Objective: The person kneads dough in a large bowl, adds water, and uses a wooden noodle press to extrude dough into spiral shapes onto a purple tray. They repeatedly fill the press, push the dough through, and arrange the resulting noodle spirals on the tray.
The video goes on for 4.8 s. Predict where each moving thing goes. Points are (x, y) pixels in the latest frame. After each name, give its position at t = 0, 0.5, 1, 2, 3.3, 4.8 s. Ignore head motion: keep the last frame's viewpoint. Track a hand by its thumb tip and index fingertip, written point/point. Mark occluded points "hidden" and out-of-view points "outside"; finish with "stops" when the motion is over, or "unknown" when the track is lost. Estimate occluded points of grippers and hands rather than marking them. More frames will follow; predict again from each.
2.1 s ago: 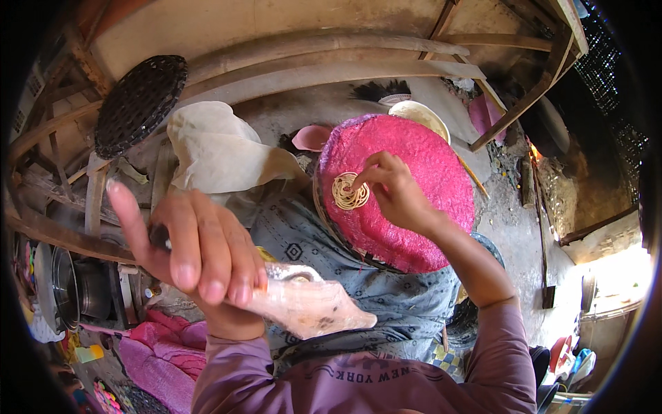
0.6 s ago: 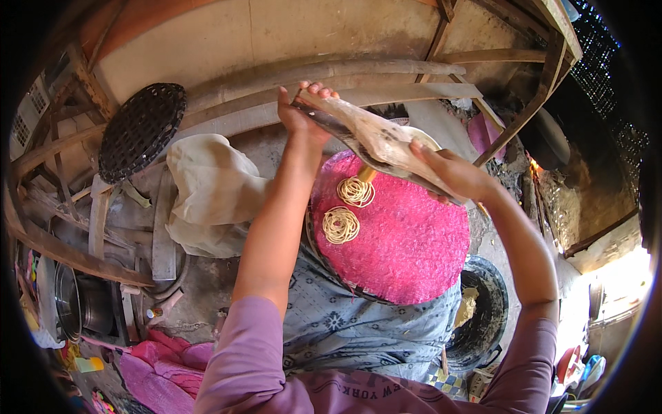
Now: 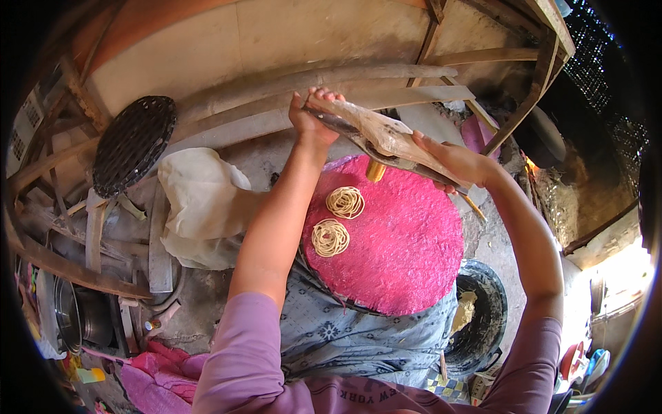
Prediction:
dark press base with brass cylinder: (379, 157) (385, 150) (381, 158) (414, 149) (426, 156) (387, 336)
light wooden press plunger: (385, 136) (390, 128) (388, 138) (420, 129) (440, 142) (381, 385)
left hand: (292, 93)/(310, 91) (295, 84)/(314, 84) (305, 90)/(318, 94) (337, 80)/(354, 85) (415, 143)/(415, 164) (399, 335)/(406, 321)
right hand: (416, 135)/(424, 176) (421, 127)/(434, 165) (416, 139)/(424, 172) (448, 129)/(464, 171) (467, 151)/(464, 186) (406, 382)/(392, 352)

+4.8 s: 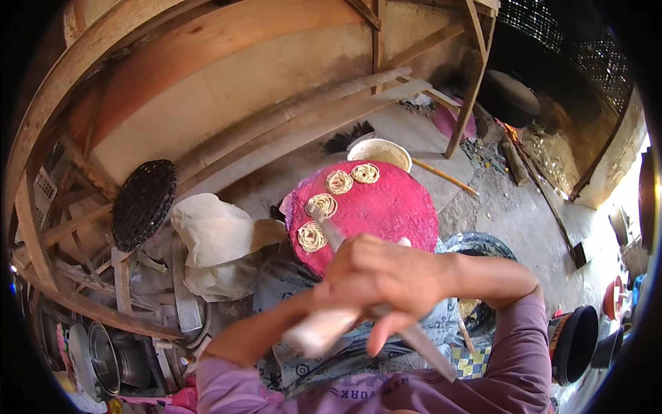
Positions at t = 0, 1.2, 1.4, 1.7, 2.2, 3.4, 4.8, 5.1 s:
dark press base with brass cylinder: (374, 305) (452, 263) (467, 236) (480, 234) (461, 189) (483, 212) (518, 209) (521, 211)
light wooden press plunger: (336, 319) (505, 288) (494, 284) (512, 262) (485, 244) (493, 252) (453, 171) (460, 175)
wooden dough spatula: (464, 333) (464, 333) (464, 333) (464, 333) (464, 333) (448, 314) (539, 292) (545, 263)
black basin of dough: (476, 285) (476, 285) (476, 285) (476, 285) (469, 294) (486, 302) stops
left hand: (384, 303)/(389, 290) (473, 266)/(472, 239) (480, 235)/(485, 233) (491, 224)/(490, 226) (473, 201)/(473, 187) (492, 231)/(491, 189) (518, 208)/(520, 197) (526, 213)/(525, 203)
right hand: (359, 317)/(338, 288) (549, 284)/(547, 275) (536, 292)/(530, 285) (531, 283)/(521, 269) (512, 332)/(512, 335) (445, 287)/(437, 294) (545, 314)/(536, 303) (549, 287)/(539, 284)

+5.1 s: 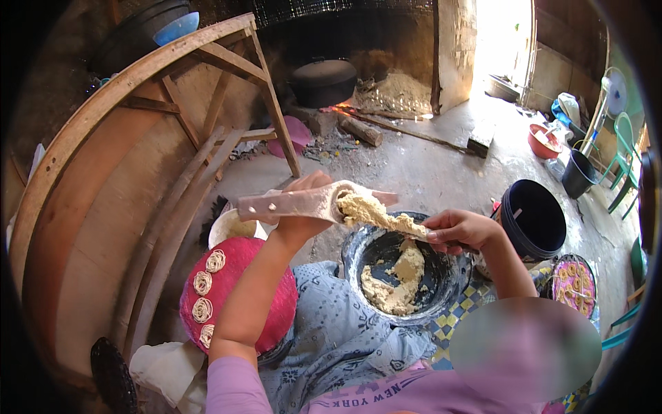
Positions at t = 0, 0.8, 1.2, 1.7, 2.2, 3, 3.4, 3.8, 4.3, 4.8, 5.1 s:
dark press base with brass cylinder: (336, 204) (353, 180) (333, 176) (188, 175) (202, 295) (253, 340) (218, 318) (209, 328) (205, 335) (225, 311) (227, 313)
light wooden press plunger: (255, 225) (280, 220) (261, 215) (253, 224) (323, 265) (256, 293) (207, 289) (194, 304) (193, 312) (216, 287) (222, 289)
wooden dough spatula: (401, 223) (374, 170) (373, 206) (399, 306) (398, 311) (395, 319) stops
left hand: (345, 200)/(333, 196) (356, 185)/(348, 175) (339, 178)/(327, 171) (221, 173)/(214, 174) (220, 287)/(207, 276) (267, 353)/(252, 313) (138, 301)/(145, 282) (136, 317)/(140, 307) (132, 322)/(139, 316) (148, 293)/(165, 277) (211, 304)/(227, 296)
right hand: (425, 237)/(416, 240) (393, 220)/(391, 185) (387, 235)/(381, 216) (382, 289)/(384, 282) (345, 246)/(305, 274) (278, 314)/(297, 326) (226, 272)/(260, 299) (202, 293)/(239, 302) (207, 301)/(248, 311) (235, 279)/(266, 296) (242, 285)/(268, 300)

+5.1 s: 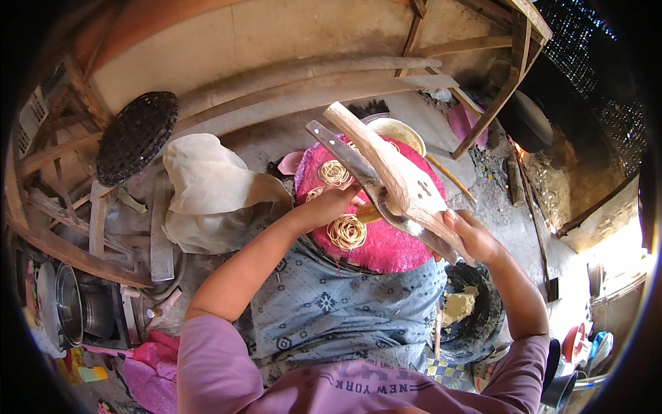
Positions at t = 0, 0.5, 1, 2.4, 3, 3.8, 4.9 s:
dark press base with brass cylinder: (385, 207) (401, 195) (391, 189) (397, 182) (396, 180) (399, 157) (402, 161)
light wooden press plunger: (408, 186) (425, 175) (420, 162) (412, 162) (415, 165) (419, 140) (413, 141)
left hand: (357, 179)/(366, 185) (356, 205)/(356, 199) (278, 63)/(344, 62) (340, 103)/(366, 125) (376, 158)/(376, 179) (321, 70)/(360, 72) (340, 90)/(359, 93)
right hand: (447, 209)/(428, 235) (459, 203)/(436, 228) (455, 177)/(429, 208) (444, 177)/(433, 207) (445, 184)/(432, 212) (448, 151)/(433, 183) (443, 150)/(441, 185)

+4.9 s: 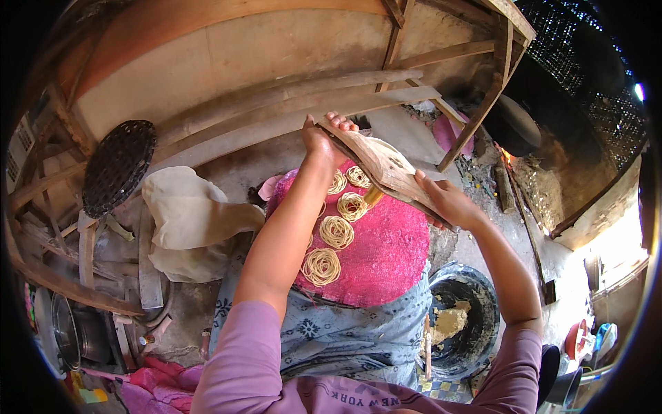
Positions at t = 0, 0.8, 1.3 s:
dark press base with brass cylinder: (376, 187) (380, 176) (402, 177)
light wooden press plunger: (387, 166) (398, 162) (421, 161)
left hand: (311, 115)/(330, 117) (362, 160)/(363, 187) (328, 104)/(369, 113)
right hand: (419, 174)/(420, 209) (427, 175)/(419, 202) (451, 174)/(439, 205)

